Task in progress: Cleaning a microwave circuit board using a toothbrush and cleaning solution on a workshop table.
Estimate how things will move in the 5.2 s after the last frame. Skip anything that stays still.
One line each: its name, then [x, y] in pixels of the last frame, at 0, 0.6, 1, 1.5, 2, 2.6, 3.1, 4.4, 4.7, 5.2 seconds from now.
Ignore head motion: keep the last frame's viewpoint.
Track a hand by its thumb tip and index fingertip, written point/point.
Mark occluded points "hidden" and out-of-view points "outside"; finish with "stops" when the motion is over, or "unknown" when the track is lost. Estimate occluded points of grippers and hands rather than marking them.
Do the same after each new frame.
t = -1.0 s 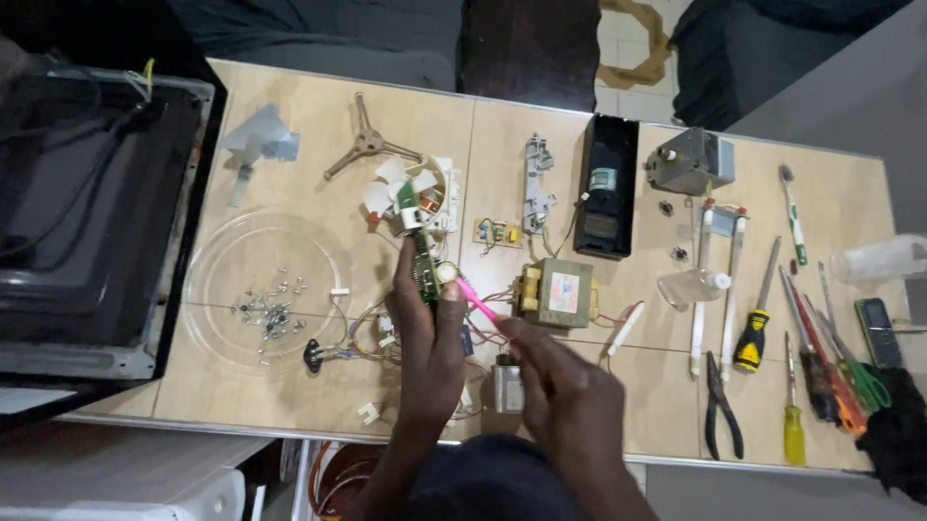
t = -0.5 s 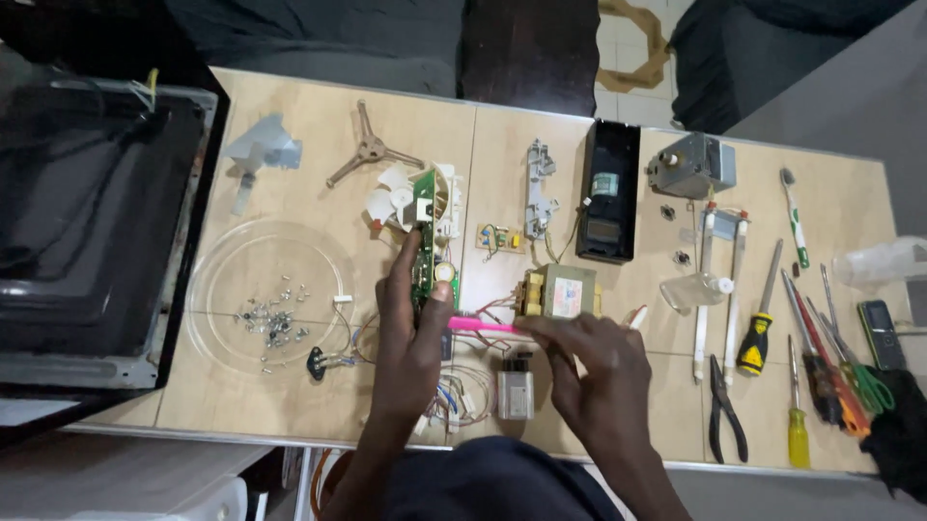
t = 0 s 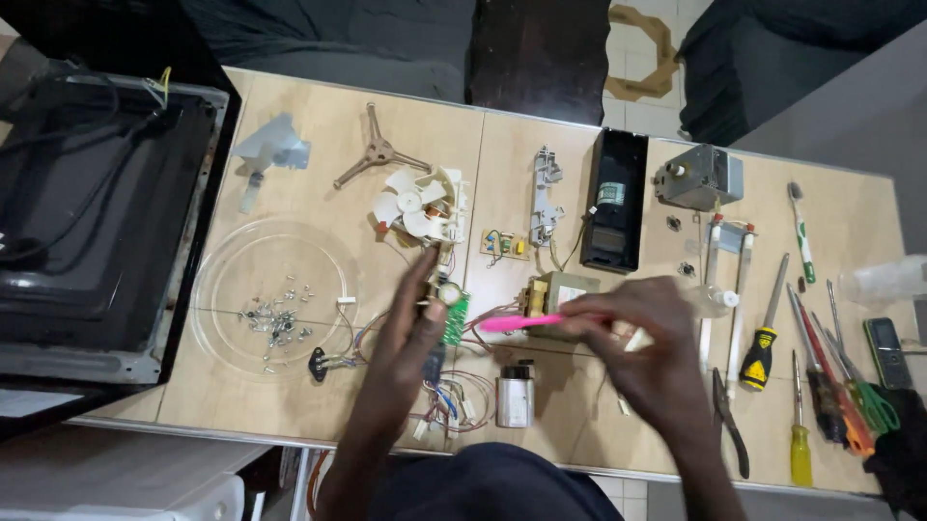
pink toothbrush: [536, 320] [504, 330] [506, 330] [506, 329] [512, 332] [593, 338] [710, 396] [653, 381] [655, 386] [657, 388]
yellow and green circuit board: [439, 297] [453, 297] [453, 292] [454, 292] [447, 297] [443, 302] [439, 301] [447, 328] [457, 331] [499, 320]
left hand: [440, 303]/[432, 246] [455, 313]/[453, 259] [452, 311]/[451, 255] [452, 313]/[451, 263] [447, 312]/[443, 260] [435, 314]/[435, 273] [434, 315]/[430, 284] [443, 345]/[437, 312] [453, 348]/[444, 314] [502, 335]/[483, 303]
right hand: [557, 332]/[556, 313] [523, 316]/[518, 308] [520, 328]/[515, 316] [519, 332]/[515, 322] [534, 331]/[529, 317] [610, 343]/[607, 332] [717, 419]/[717, 403] [658, 399]/[666, 410] [665, 399]/[671, 410] [702, 397]/[701, 403]

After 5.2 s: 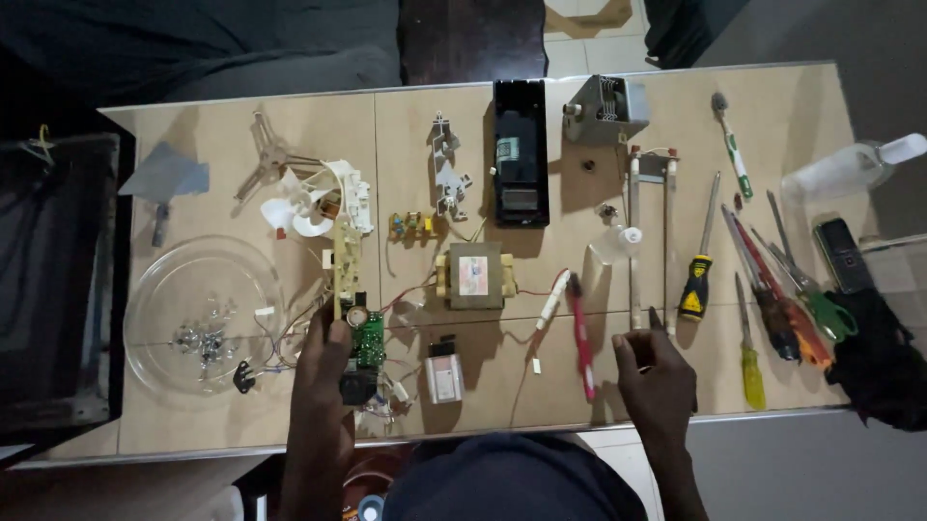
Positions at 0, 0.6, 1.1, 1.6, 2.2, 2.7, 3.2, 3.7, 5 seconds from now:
pink toothbrush: [582, 337] [582, 337] [582, 337] [582, 337] [582, 330] [630, 336] [583, 341] [462, 313] [351, 328]
yellow and green circuit board: [350, 307] [380, 305] [369, 317] [335, 354] [278, 375] [297, 349] [315, 318] [337, 321] [272, 359]
left hand: [339, 322]/[343, 292] [371, 321]/[367, 288] [356, 336]/[355, 300] [306, 365]/[363, 338] [286, 392]/[299, 345] [302, 369]/[314, 325] [319, 357]/[332, 300] [350, 384]/[358, 316] [290, 416]/[279, 354]
right hand: [619, 339]/[623, 345] [647, 325]/[652, 327] [675, 315]/[677, 315] [637, 316]/[643, 316] [578, 342]/[591, 347] [637, 351]/[636, 354] [598, 353]/[589, 335] [477, 315]/[487, 307] [386, 297]/[385, 296]

